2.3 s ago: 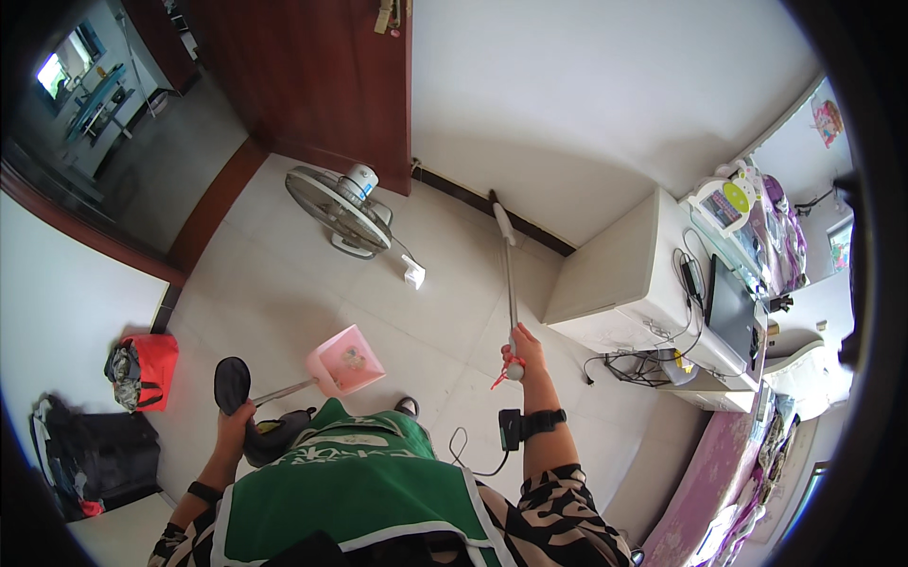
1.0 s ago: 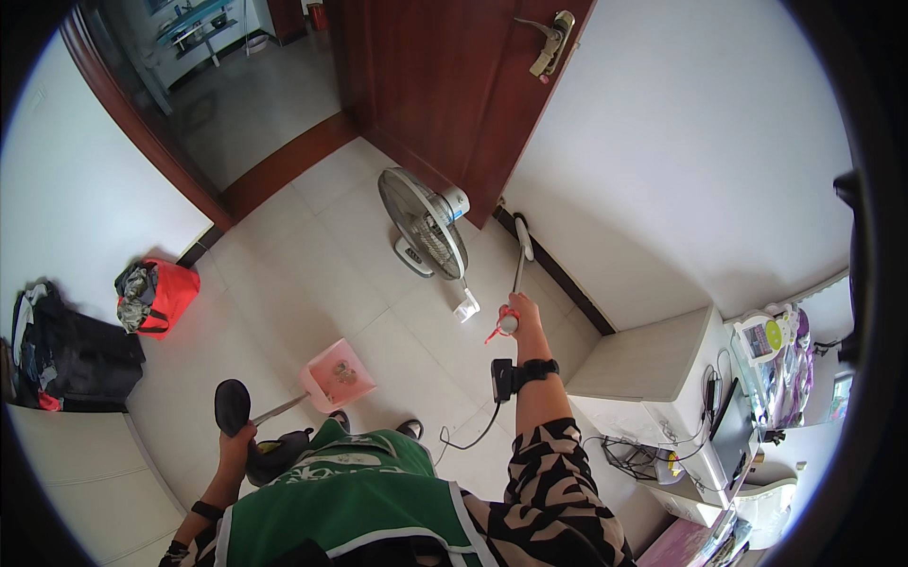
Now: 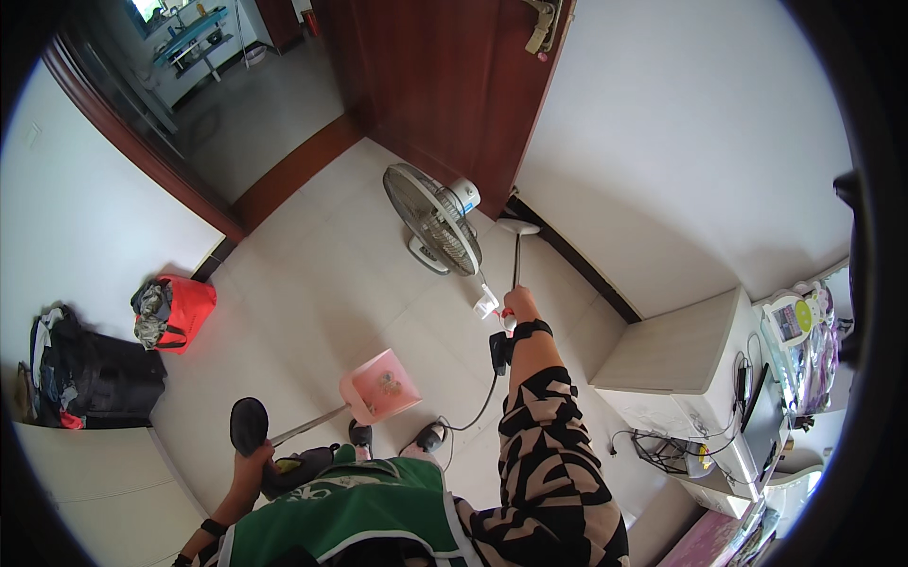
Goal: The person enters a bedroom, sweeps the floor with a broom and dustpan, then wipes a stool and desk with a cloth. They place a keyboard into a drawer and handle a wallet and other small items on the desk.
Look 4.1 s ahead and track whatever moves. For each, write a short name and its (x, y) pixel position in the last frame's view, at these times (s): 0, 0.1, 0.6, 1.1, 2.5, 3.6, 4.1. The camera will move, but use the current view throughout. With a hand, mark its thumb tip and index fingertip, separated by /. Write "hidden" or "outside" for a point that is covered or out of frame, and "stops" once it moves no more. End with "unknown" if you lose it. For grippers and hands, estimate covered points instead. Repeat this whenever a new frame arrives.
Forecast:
long-handled broom: (518, 258) (518, 267) (548, 377) (578, 322) (530, 428) (534, 451) (443, 501)
pink dustpan: (379, 387) (379, 389) (370, 381) (391, 371) (401, 385) (414, 391) (337, 390)
dark gray cloth: (251, 430) (251, 429) (261, 412) (266, 406) (285, 390) (287, 368) (254, 361)
left hand: (268, 448)/(269, 449) (268, 448)/(270, 448) (276, 432)/(278, 431) (282, 426)/(284, 425) (298, 408)/(299, 409) (296, 390)/(298, 390) (260, 382)/(264, 383)
right hand: (508, 298)/(511, 292) (508, 307)/(508, 308) (555, 436)/(560, 423) (575, 363)/(573, 366) (526, 502)/(531, 490) (509, 509)/(520, 499) outside/(433, 566)

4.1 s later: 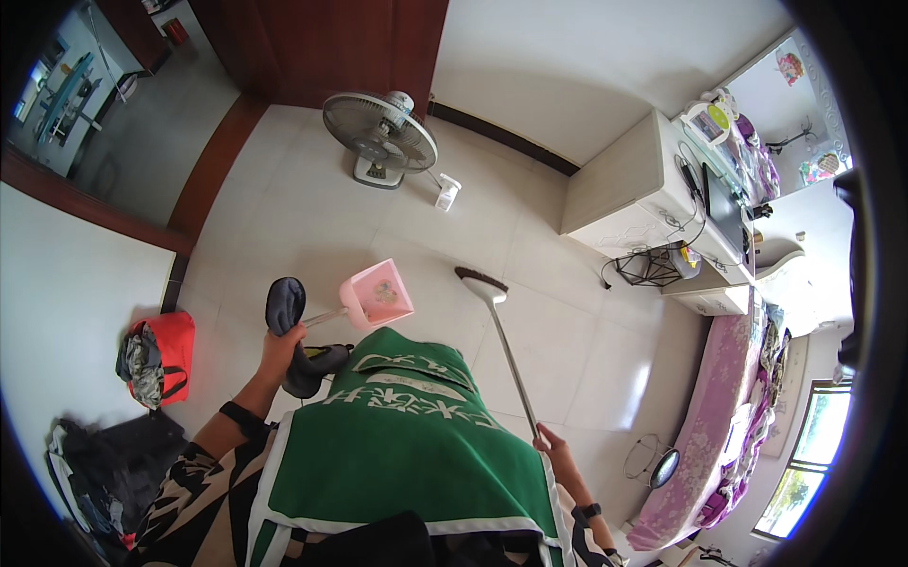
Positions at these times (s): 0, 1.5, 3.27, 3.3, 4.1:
long-handled broom: (511, 357) (463, 320) (534, 349) (534, 344) (527, 369)
pink dustpan: (376, 295) (346, 342) (443, 331) (444, 331) (450, 339)
dark gray cloth: (285, 312) (247, 389) (334, 340) (334, 341) (357, 335)
left hand: (301, 328)/(303, 330) (269, 396)/(271, 397) (352, 358)/(350, 361) (352, 358)/(351, 363) (371, 357)/(367, 354)
right hand: (536, 441)/(538, 424) (525, 377)/(520, 362) (554, 432)/(555, 416) (552, 419)/(553, 404) (555, 440)/(553, 427)

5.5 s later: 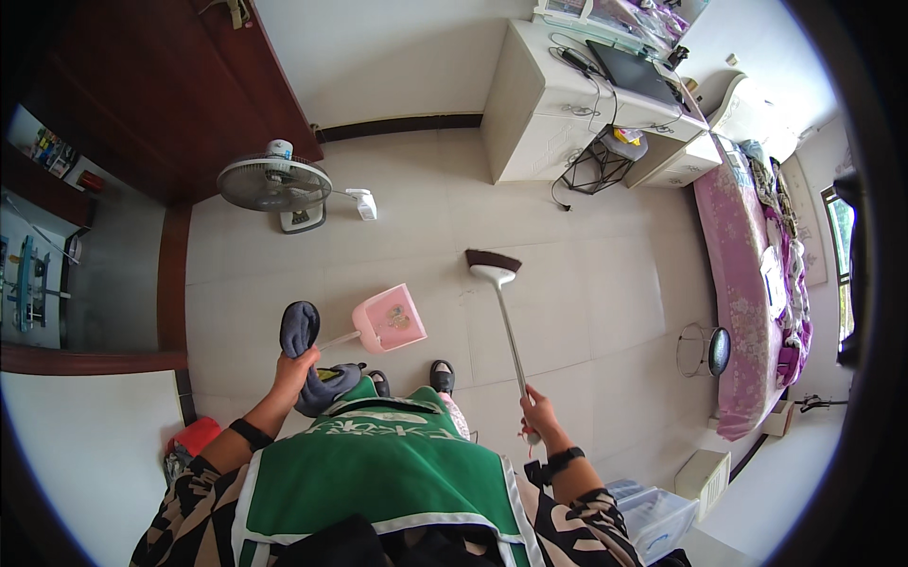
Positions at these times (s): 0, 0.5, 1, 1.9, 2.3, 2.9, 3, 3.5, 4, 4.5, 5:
long-handled broom: (511, 336) (544, 263) (503, 256) (563, 291) (511, 346) (554, 353) (540, 348) (447, 349) (434, 388) (473, 378) (440, 382)
pink dustpan: (389, 319) (384, 309) (386, 312) (401, 318) (388, 327) (377, 321) (377, 320) (367, 330) (370, 336) stops
dark gray cloth: (299, 335) (291, 343) (287, 352) (297, 341) (299, 334) (306, 320) (307, 319) (314, 316) (320, 303) (317, 302) (312, 307)
left hand: (315, 351)/(316, 353) (310, 360)/(311, 359) (307, 367)/(308, 366) (315, 359)/(315, 361) (316, 352)/(316, 354) (319, 339)/(319, 345) (320, 339)/(320, 344) (325, 338)/(325, 343) (330, 325)/(330, 330) (328, 324)/(326, 331) (322, 328)/(320, 336)
right hand: (522, 400)/(527, 388) (545, 310)/(549, 300) (508, 306)/(512, 295) (561, 329)/(565, 321) (515, 401)/(521, 388) (552, 380)/(547, 380) (525, 376)/(524, 378) (451, 408)/(454, 400) (494, 440)/(486, 425) (478, 424)/(488, 409) (488, 451)/(492, 425)

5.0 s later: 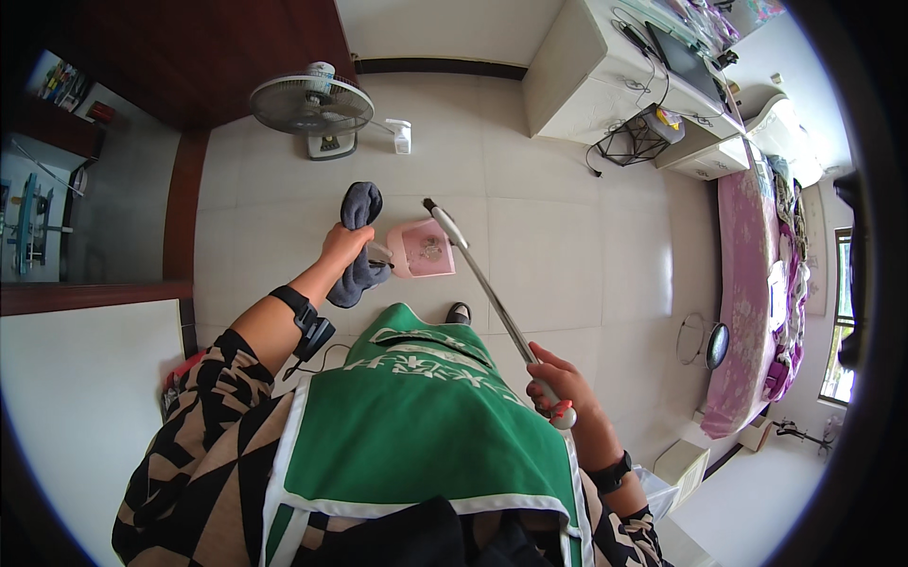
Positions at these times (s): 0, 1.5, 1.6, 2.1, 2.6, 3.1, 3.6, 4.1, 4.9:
long-handled broom: (490, 295) (438, 314) (421, 308) (491, 364) (444, 327) (470, 295) (337, 235) (202, 167) (102, 151)
pink dustpan: (421, 248) (399, 253) (394, 254) (387, 248) (391, 250) (377, 239) (341, 235) (215, 212) (105, 232)
dark gray cloth: (360, 210) (346, 222) (349, 220) (326, 213) (318, 209) (296, 204) (238, 205) (127, 229) (67, 250)
left hand: (369, 232)/(364, 242) (351, 246)/(349, 253) (351, 250)/(347, 256) (321, 241)/(314, 247) (316, 235)/(309, 242) (299, 233)/(293, 240) (247, 226)/(245, 237) (137, 235)/(140, 239) (54, 246)/(57, 248)
right hand: (533, 369)/(532, 347) (455, 372)/(461, 363) (453, 375)/(456, 363) (493, 427)/(490, 424) (466, 372)/(459, 376) (476, 354)/(485, 342) (433, 339)/(435, 317) (243, 151)/(246, 161) (105, 124)/(120, 123)

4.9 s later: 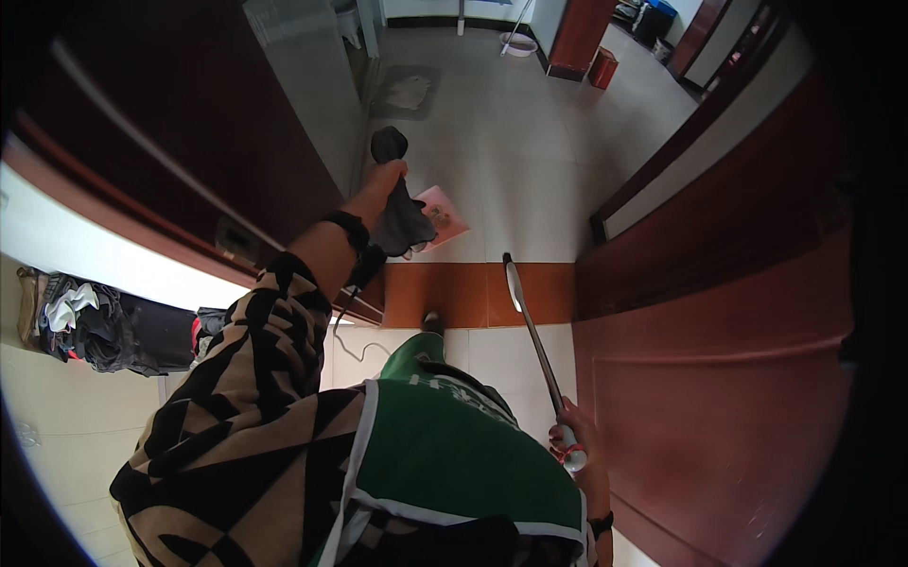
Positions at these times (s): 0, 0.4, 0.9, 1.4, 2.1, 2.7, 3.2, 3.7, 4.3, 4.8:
long-handled broom: (538, 347) (545, 225) (503, 144) (426, 110) (379, 140) hidden hidden hidden hidden hidden
pink dustpan: (440, 218) (417, 186) (389, 173) (392, 181) (392, 181) hidden hidden hidden hidden hidden
dark gray cloth: (399, 213) (386, 149) (333, 116) (352, 120) (357, 378) (389, 457) (445, 522) outside outside outside
left hand: (406, 166)/(402, 174) (386, 118)/(380, 127) (345, 126)/(339, 137) (369, 131)/(355, 141) (384, 358)/(385, 372) (394, 438)/(405, 436) (437, 512)/(440, 502) outside/(483, 555) outside outside
right hand: (562, 411)/(562, 397) (589, 280)/(582, 277) (540, 158)/(539, 161) (420, 81)/(415, 93) (311, 62)/(316, 87) (223, 193)/(195, 217) unknown

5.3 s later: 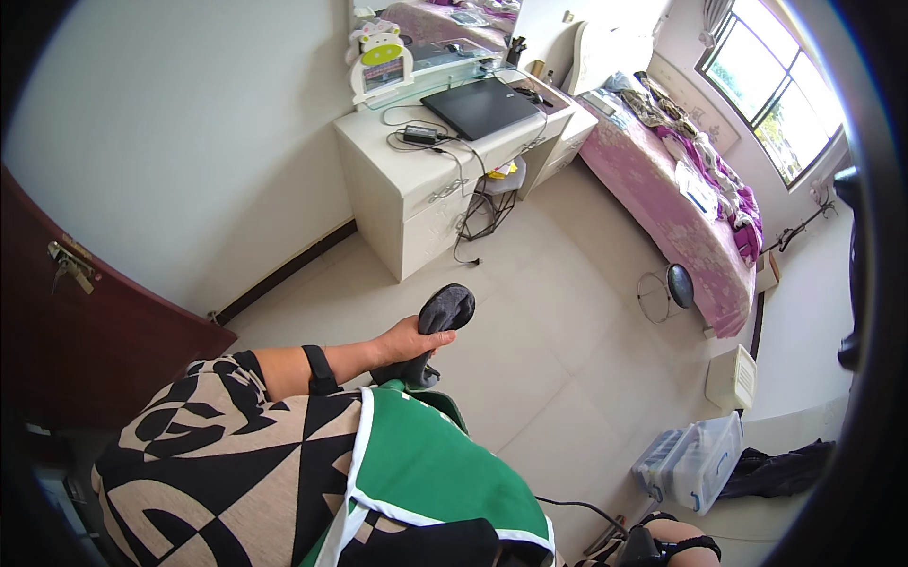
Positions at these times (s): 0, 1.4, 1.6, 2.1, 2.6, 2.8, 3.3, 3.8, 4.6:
dark gray cloth: (444, 310) (647, 252) (681, 261) (723, 285) (736, 264) (738, 261) (746, 275) (761, 326) (734, 281)
light gray cloth: hidden hidden hidden (718, 301) (730, 259) (719, 254) (713, 235) (707, 214) (724, 254)
left hand: (454, 337)/(438, 347) (651, 268)/(639, 274) (686, 274)/(678, 284) (742, 271)/(739, 283) (747, 256)/(751, 261) (742, 255)/(740, 261) (742, 242)/(740, 246) (720, 204)/(715, 214) (728, 240)/(728, 238)

